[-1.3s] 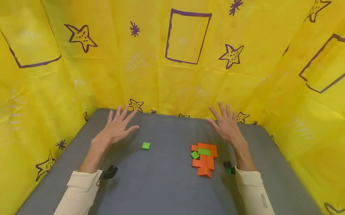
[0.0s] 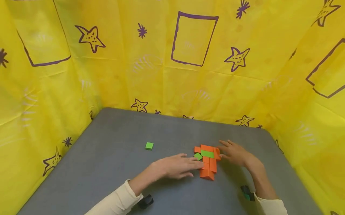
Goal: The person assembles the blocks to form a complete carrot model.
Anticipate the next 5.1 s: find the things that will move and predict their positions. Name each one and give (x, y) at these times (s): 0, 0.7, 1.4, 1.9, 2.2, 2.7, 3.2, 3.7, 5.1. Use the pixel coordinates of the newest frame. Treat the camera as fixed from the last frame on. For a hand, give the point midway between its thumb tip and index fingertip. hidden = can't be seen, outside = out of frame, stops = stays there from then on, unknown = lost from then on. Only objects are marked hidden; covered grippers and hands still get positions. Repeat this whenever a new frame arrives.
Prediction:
orange rectangular block: (194, 168) (188, 171) (161, 166) (169, 169) stops
orange rectangular block: (217, 153) (226, 161) (188, 162) (176, 172) stops
left hand: (194, 172) (189, 174) (165, 167) (171, 171) (169, 170) (171, 171) (171, 170) (170, 168) (169, 180)
right hand: (216, 154) (222, 165) (184, 165) (169, 173) (167, 172) (167, 172) (166, 172) (169, 172) (209, 166)

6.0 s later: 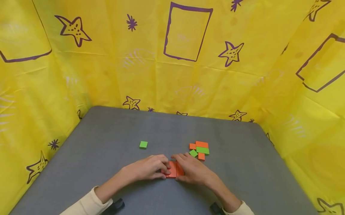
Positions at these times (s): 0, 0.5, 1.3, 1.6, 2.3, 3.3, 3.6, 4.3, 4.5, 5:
orange square block: (202, 156) (202, 156) (202, 156) (202, 156) (202, 156) (205, 161) (195, 164) (168, 184) (168, 181) (168, 181)
right hand: (171, 170) (170, 170) (169, 171) (170, 170) (205, 158) (204, 164) (195, 169) (170, 195) stops

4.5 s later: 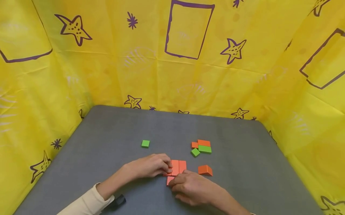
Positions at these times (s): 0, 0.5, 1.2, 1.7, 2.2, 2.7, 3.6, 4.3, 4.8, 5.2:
orange square block: (195, 145) (195, 145) (194, 144) (190, 144) (192, 143) (184, 180) (179, 180) stops
right hand: (174, 198) (173, 195) (192, 148) (188, 144) (190, 148) (182, 183) (174, 184) (195, 166) (204, 165) (211, 148)

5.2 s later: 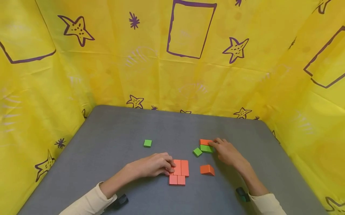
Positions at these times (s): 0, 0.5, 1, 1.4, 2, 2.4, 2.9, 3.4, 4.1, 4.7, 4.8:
orange rectangular block: (206, 142) (217, 144) (195, 171) (179, 189) (176, 188) stops
orange triangular block: (208, 170) (208, 170) (208, 170) (208, 170) (208, 170) (208, 170) (207, 172) (207, 174) (202, 178) (177, 196) (177, 197)
right hand: (213, 148) (220, 147) (200, 176) (184, 194) (177, 192) (172, 194) (182, 175) (209, 178) (202, 184) (178, 203) (177, 203)

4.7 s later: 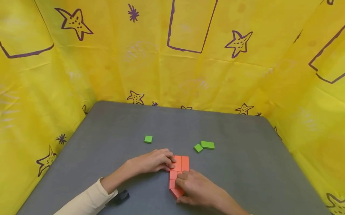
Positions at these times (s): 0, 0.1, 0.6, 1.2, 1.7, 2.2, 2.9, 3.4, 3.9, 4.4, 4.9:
green rectangular block: (208, 145) (208, 145) (208, 145) (208, 145) (207, 144) (206, 143) (177, 151) stops
green square block: (198, 148) (198, 148) (198, 148) (198, 148) (198, 148) (198, 148) hidden hidden hidden (198, 147) (193, 141)
right hand: (178, 200) (178, 199) (180, 184) (207, 141) (206, 148) (209, 146) (176, 153) (177, 151) (185, 144) (196, 151) (189, 145)

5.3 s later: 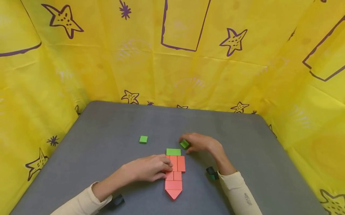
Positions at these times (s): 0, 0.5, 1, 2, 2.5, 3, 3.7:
green square block: (143, 139) (143, 139) (143, 139) (143, 139) (143, 139) (144, 140) (164, 146)
left hand: (167, 176) (167, 176) (167, 176) (167, 177) (167, 176) (143, 143) (163, 149)
right hand: (181, 149) (181, 150) (179, 151) (186, 160) (186, 163) stops

